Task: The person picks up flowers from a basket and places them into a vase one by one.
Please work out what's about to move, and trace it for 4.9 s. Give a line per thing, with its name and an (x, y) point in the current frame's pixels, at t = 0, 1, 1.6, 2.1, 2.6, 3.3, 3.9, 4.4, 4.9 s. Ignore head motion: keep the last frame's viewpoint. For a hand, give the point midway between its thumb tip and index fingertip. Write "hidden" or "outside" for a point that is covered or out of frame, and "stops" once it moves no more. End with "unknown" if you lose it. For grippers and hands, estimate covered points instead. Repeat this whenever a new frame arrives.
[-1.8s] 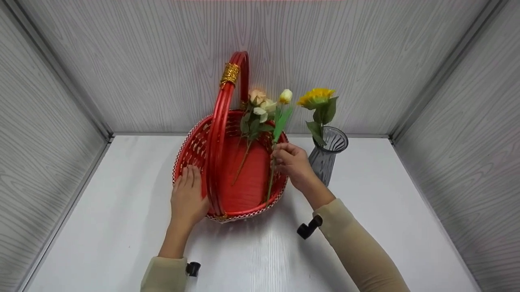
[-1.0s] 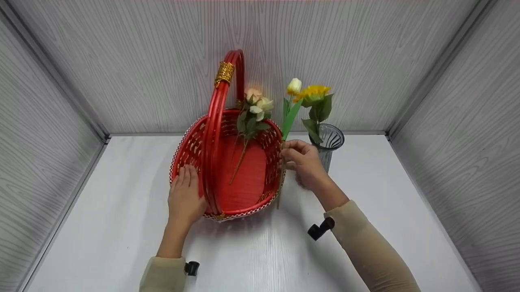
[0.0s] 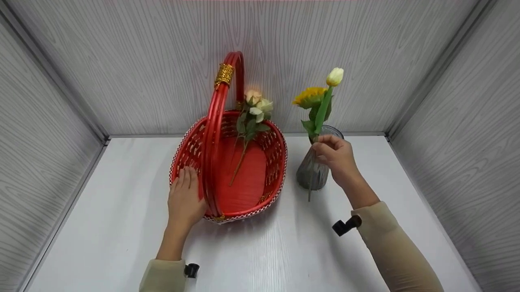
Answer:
pale yellow tulip: (319, 123) (339, 106) (348, 93) (365, 88) (373, 86) (350, 96) (340, 105) (339, 109) (335, 112)
right hand: (311, 140) (333, 120) (340, 106) (352, 99) (357, 96) (340, 107) (333, 116) (330, 120) (328, 122)

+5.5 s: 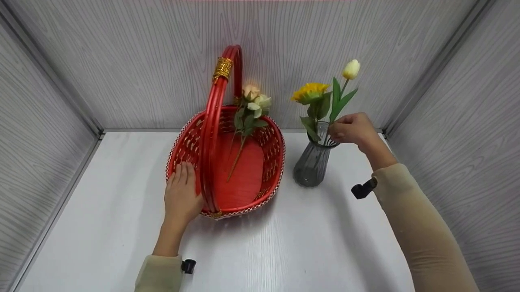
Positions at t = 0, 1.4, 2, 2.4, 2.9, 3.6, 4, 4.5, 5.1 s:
pale yellow tulip: (334, 114) (322, 129) stops
right hand: (327, 125) (300, 127) (270, 135) (257, 138) (250, 139) (241, 136) (241, 137) (242, 141) (241, 143)

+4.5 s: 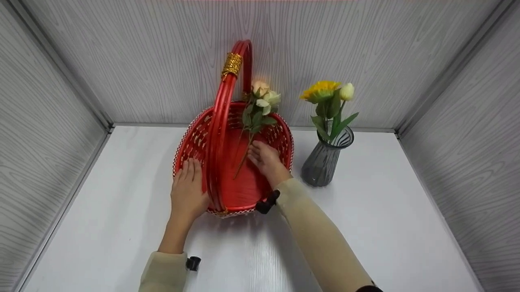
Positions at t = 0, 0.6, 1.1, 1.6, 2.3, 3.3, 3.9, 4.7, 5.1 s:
large white rose: (255, 127) (255, 127) (256, 128) (256, 126) (260, 130) (256, 132) (256, 131) (262, 130) (267, 129)
right hand: (250, 138) (248, 140) (248, 138) (247, 136) (250, 136) (247, 137) (249, 136) (256, 138) (262, 137)

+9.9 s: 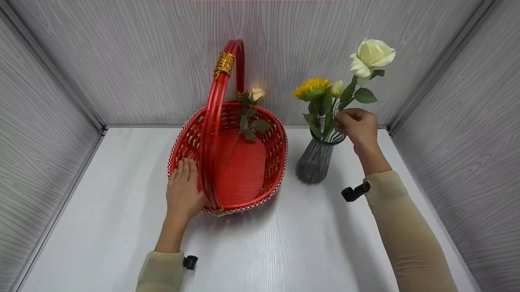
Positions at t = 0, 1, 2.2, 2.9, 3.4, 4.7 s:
large white rose: (344, 102) (334, 120) (331, 123) stops
right hand: (335, 111) (335, 118) (272, 129) (241, 128) (232, 132) (236, 132)

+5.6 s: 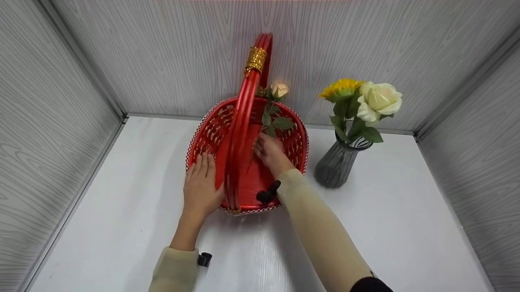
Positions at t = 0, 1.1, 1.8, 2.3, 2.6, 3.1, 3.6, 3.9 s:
small peach rose: (266, 119) (268, 121) (266, 117) (269, 119) (272, 119) (273, 120) (278, 122) (280, 123)
right hand: (255, 130) (258, 127) (257, 126) (260, 129) (262, 129) (264, 131) (268, 134) (271, 136)

